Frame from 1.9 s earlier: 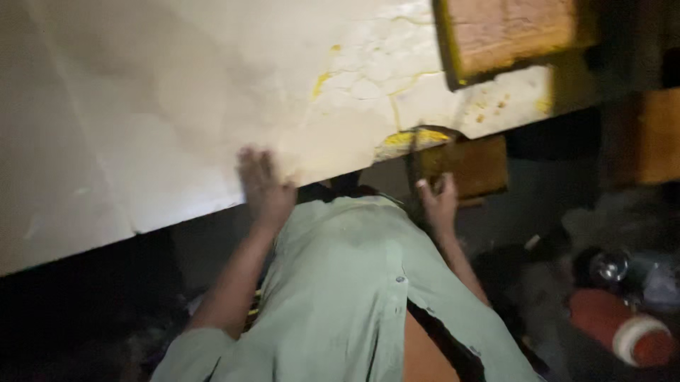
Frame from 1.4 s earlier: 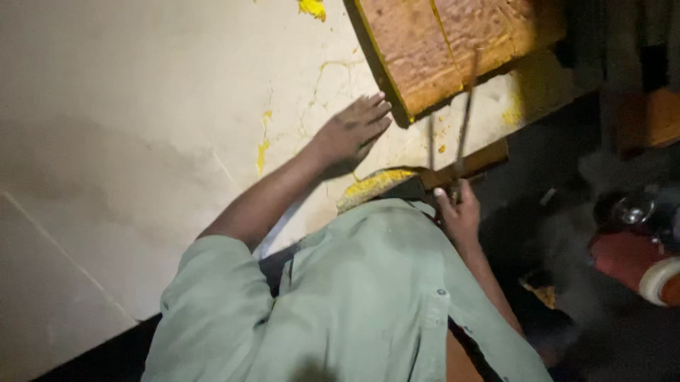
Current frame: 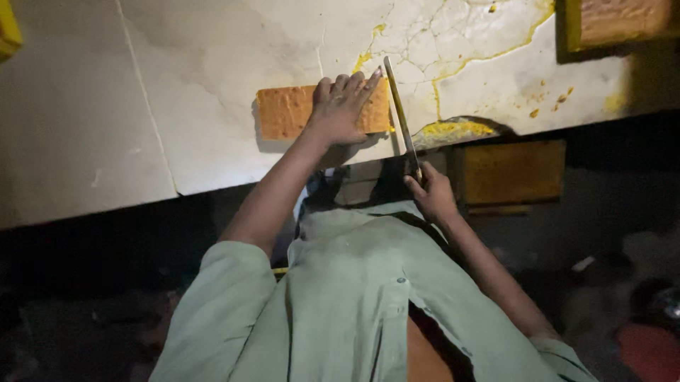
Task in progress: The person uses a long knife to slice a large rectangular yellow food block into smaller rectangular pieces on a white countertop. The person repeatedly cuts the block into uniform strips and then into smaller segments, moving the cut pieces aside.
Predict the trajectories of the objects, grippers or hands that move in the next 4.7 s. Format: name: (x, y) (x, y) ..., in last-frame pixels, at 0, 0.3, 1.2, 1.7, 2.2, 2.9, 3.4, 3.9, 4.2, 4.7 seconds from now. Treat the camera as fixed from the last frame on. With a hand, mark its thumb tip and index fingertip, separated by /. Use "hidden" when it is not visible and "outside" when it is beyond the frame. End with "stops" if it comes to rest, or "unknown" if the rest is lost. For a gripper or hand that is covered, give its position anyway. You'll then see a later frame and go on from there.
long knife: (403, 122) (366, 131) (364, 127) (404, 166) (347, 73) (348, 76) (360, 124) (352, 88) (368, 161) (333, 77)
yellow cake block with brown crust: (324, 110) (296, 131) (296, 132) (296, 132) (293, 131) (290, 129) (292, 128) (293, 129) (295, 129) (299, 128)
left hand: (371, 142)/(374, 74) (351, 151)/(342, 90) (353, 126)/(342, 85) (342, 88)/(339, 57) (347, 118)/(339, 86) (346, 116)/(334, 81) (346, 119)/(334, 82) (344, 118)/(333, 82) (344, 122)/(333, 86) (338, 120)/(330, 92)
right hand: (407, 179)/(416, 172) (377, 196)/(383, 176) (374, 194)/(379, 174) (404, 222)/(415, 206) (358, 148)/(367, 123) (352, 150)/(368, 128) (371, 211)/(384, 179) (364, 164)/(374, 138) (372, 232)/(385, 194) (347, 162)/(355, 133)

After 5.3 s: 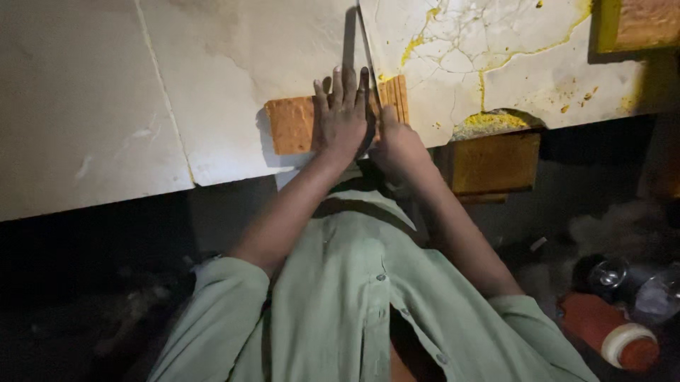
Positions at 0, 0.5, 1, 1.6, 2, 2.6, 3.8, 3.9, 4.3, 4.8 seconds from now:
long knife: (370, 62) (375, 102) (384, 147) (384, 153) (353, 63) (351, 65) (350, 90) (338, 66) (356, 132) (360, 151)
left hand: (372, 105)/(363, 68) (370, 110)/(360, 71) (367, 114)/(358, 75) (362, 116)/(353, 76) (358, 108)/(347, 73) (355, 107)/(343, 69) (347, 113)/(335, 75) (345, 109)/(331, 75) (343, 117)/(330, 77) (339, 116)/(327, 77)
right hand: (374, 147)/(388, 124) (389, 177)/(397, 145) (398, 221)/(406, 184) (388, 224)/(396, 184) (354, 152)/(372, 122) (363, 142)/(371, 128) (360, 173)/(372, 142) (347, 161)/(359, 131) (360, 212)/(371, 174) (362, 222)/(374, 190)

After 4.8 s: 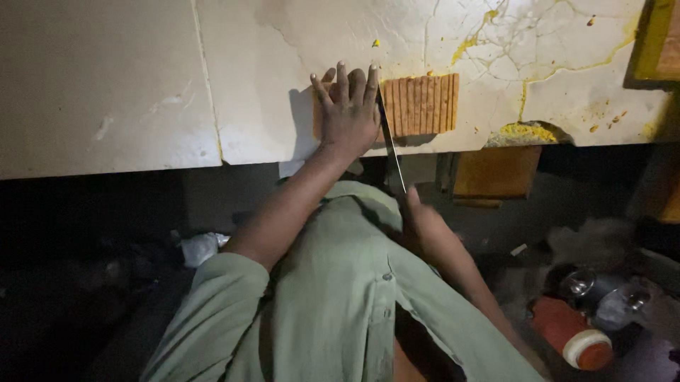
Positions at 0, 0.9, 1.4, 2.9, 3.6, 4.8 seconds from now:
long knife: (392, 146) (373, 106) (381, 145) (363, 119) (356, 112) (355, 134)
left hand: (376, 108)/(372, 66) (370, 107)/(365, 66) (364, 108)/(359, 67) (355, 109)/(345, 66) (350, 107)/(341, 65) (339, 103)/(328, 65)
right hand: (386, 218)/(401, 187) (381, 181)/(392, 151) (381, 213)/(390, 194) (372, 195)/(376, 164) (352, 201)/(375, 157) (357, 203)/(361, 186)

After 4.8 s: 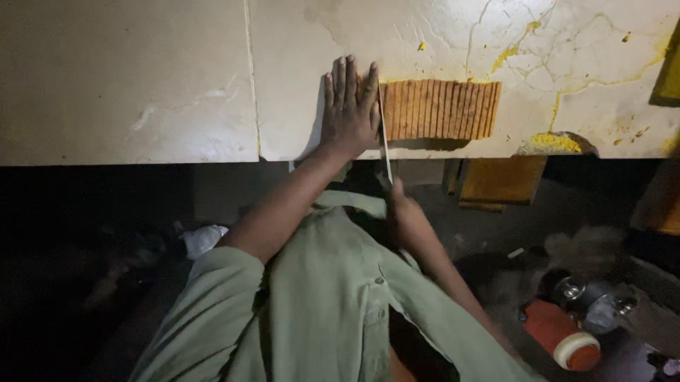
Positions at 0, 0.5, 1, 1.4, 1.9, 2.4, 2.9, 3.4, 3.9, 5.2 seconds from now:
long knife: (385, 136) (380, 121) (369, 50) (371, 115) (366, 66) (360, 119) (457, 97) (494, 60) outside (597, 127)
yellow cake block with brown crust: (420, 109) (420, 108) (422, 106) (423, 109) (427, 107) (428, 112) (423, 108) (423, 108) (253, 52) hidden
yellow cake end slice with orange crust: hidden hidden hidden hidden hidden hidden (319, 93) outside outside outside
left hand: (375, 105)/(372, 66) (369, 103)/(368, 64) (365, 102)/(362, 60) (365, 107)/(363, 65) (358, 103)/(350, 64) (353, 109)/(351, 73) (334, 122)/(330, 86) (400, 72)/(420, 21) (222, 98)/(182, 64) (406, 164)/(390, 126)
right hand: (384, 204)/(387, 187) (360, 209)/(386, 162) (368, 145)/(376, 124) (371, 197)/(383, 163) (351, 156)/(371, 123) (347, 200)/(363, 177) (421, 177)/(438, 158) (485, 140)/(491, 126) (330, 64)/(333, 48) (549, 181)/(548, 185)

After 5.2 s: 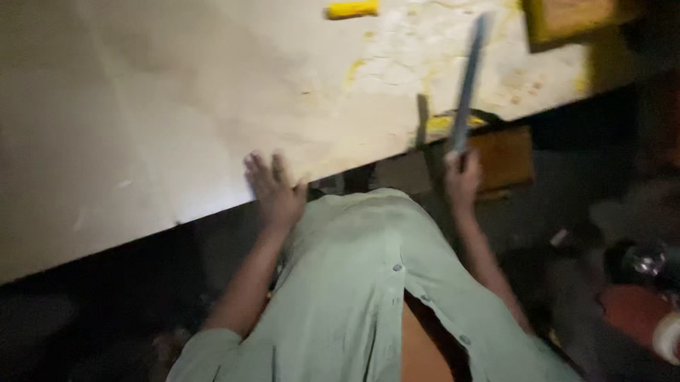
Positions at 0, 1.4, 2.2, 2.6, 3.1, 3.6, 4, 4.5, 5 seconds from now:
long knife: (469, 90) (575, 8) (415, 108) (374, 129) (341, 82) (351, 125) (385, 149) (337, 87) (354, 130)
yellow cake block with dark-spotted brown crust: (571, 16) (524, 3) (297, 111) (297, 131) (295, 142) (294, 147) (287, 148) (293, 144) (297, 145)
bright yellow cake end slice: hidden hidden hidden hidden (352, 119) (352, 119) (353, 107) (371, 41) (371, 41)
left hand: (306, 180)/(274, 154) outside (390, 144)/(392, 111) (347, 151)/(337, 88) (346, 126)/(337, 98) (346, 127)/(333, 93) (355, 143)/(354, 140) (338, 124)/(330, 91) (342, 124)/(328, 97)
right hand: (450, 153)/(457, 157) (538, 73)/(546, 69) (427, 160)/(425, 157) (390, 191)/(391, 170) (364, 143)/(367, 128) (372, 188)/(374, 172) (389, 210)/(397, 200) (363, 160)/(365, 130) (381, 200)/(379, 166)

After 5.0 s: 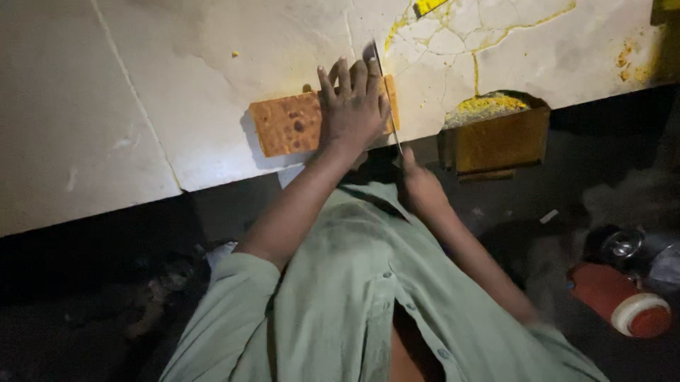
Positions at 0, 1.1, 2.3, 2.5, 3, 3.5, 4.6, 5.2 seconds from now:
long knife: (388, 102) (369, 58) (369, 70) (353, 44) (362, 68) (377, 126) (340, 60) (331, 47)
yellow cake block with dark-spotted brown crust: (324, 117) (325, 110) (328, 108) (328, 107) (329, 108) (331, 109) (332, 105) (333, 102)
left hand: (382, 97)/(369, 62) (369, 100)/(359, 65) (366, 98)/(350, 58) (359, 95)/(349, 61) (360, 98)/(344, 55) (359, 102)/(343, 62) (344, 102)/(331, 62) (340, 95)/(327, 63)
right hand: (408, 185)/(412, 147) (385, 148)/(389, 114) (382, 160)/(393, 127) (371, 137)/(381, 103) (382, 156)/(387, 127) (393, 205)/(398, 165) (361, 157)/(369, 116) (350, 145)/(360, 108)

